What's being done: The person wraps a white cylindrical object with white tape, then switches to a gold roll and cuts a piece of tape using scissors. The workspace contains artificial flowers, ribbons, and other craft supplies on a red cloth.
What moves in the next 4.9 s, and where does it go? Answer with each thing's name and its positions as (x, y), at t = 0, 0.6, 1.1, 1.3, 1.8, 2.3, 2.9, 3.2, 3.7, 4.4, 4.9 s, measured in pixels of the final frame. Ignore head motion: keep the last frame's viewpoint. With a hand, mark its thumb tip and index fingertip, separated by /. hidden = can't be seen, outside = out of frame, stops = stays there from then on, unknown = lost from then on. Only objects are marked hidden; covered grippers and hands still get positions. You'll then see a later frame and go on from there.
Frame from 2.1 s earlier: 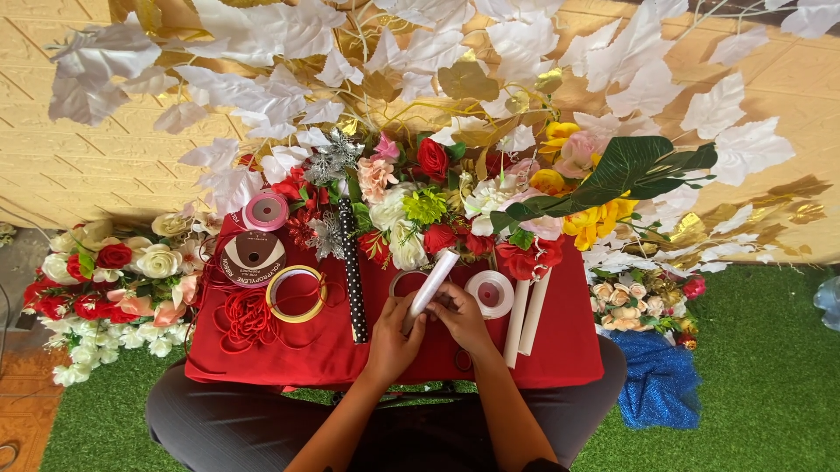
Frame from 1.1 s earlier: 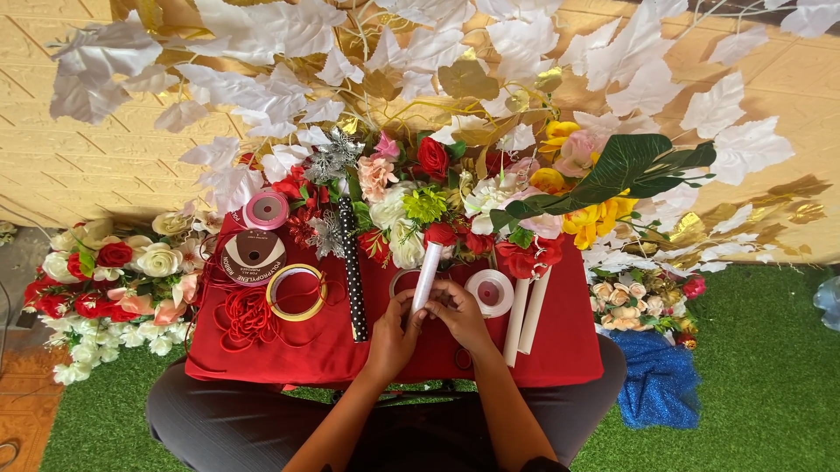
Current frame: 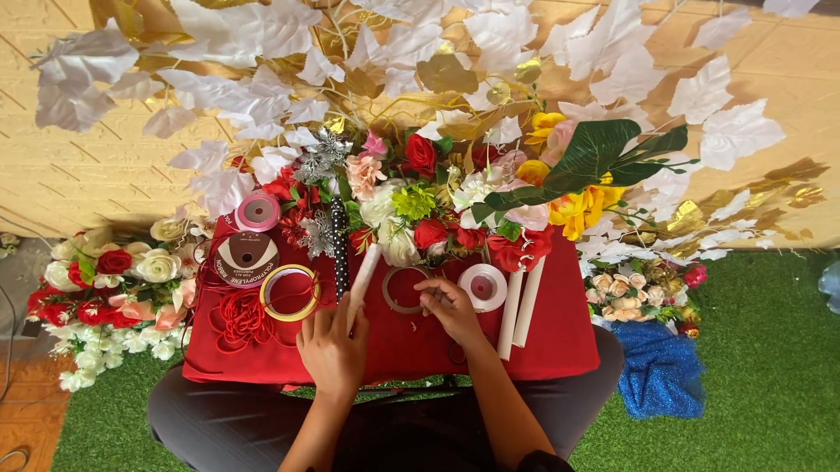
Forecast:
white tape-wrapped tube: (361, 285) (376, 294) (373, 303) stops
gold tape roll: (290, 292) (290, 292) (290, 292) (290, 292) (291, 290) (279, 298) (306, 311) (418, 329) (424, 342) stops
left hand: (356, 309)/(347, 296) (374, 314)/(366, 304) (387, 319)/(367, 306) (386, 322)/(365, 306) (306, 316)/(296, 313) (240, 297)/(263, 315) (308, 342)/(303, 334) (417, 362)/(418, 349) (427, 379)/(423, 365) (438, 372)/(433, 357) (438, 364)/(435, 347)
right hand: (423, 296)/(415, 289) (425, 296)/(416, 290) (437, 288)/(426, 284) (459, 289)/(447, 285) (512, 309)/(501, 306) (499, 310)/(488, 309) (478, 318)/(467, 314) (458, 330)/(451, 312) (441, 341)/(435, 329) (454, 337)/(451, 336) (462, 343)/(458, 347)

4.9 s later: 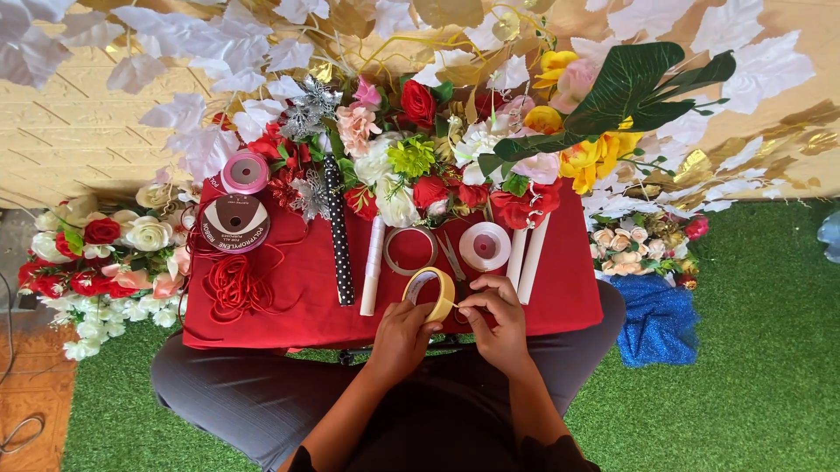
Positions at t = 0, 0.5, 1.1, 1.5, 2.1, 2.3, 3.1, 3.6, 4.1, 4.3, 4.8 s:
gold tape roll: (428, 296) (428, 305) (424, 313) stops
left hand: (441, 324)/(438, 307) (443, 320)/(427, 276) (444, 316)/(447, 300) (447, 313)/(452, 298) (444, 310)/(448, 299) (446, 309)/(450, 299) (444, 308)/(446, 300) stops
right hand: (465, 302)/(462, 306) (476, 301)/(473, 305) (481, 297)/(478, 300) (484, 297)/(482, 298) (489, 294)/(481, 285) (490, 291)/(480, 284) (485, 289)/(476, 276) (492, 286)/(492, 264) (468, 307)/(486, 289) (463, 308)/(482, 291) (466, 311)/(477, 295)

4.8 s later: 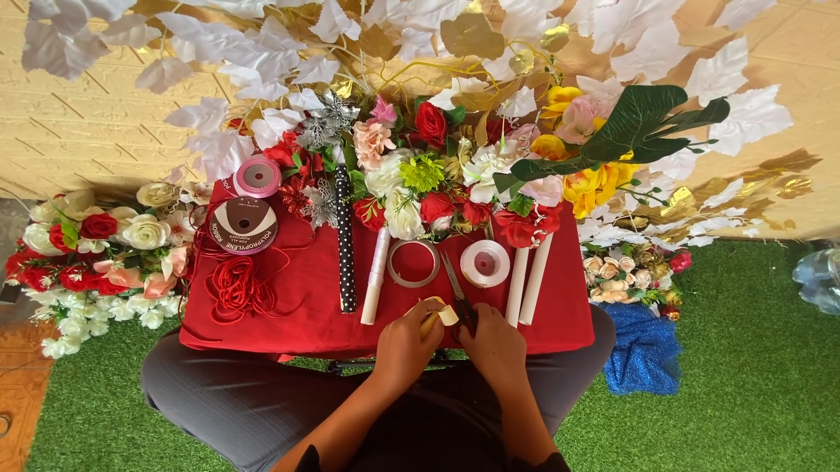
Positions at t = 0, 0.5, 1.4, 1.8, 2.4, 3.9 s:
scissors with red and black handles: (459, 296) (469, 309) (497, 337) (487, 331) (490, 327) (476, 329)
left hand: (439, 322)/(442, 310) (435, 321)/(438, 308) (429, 303)/(430, 292) (433, 307)/(433, 295) stops
right hand: (464, 327)/(475, 311) (474, 342)/(487, 323) (516, 375)/(505, 355) (502, 366)/(491, 341) (503, 363)/(493, 336) (493, 360)/(479, 338)

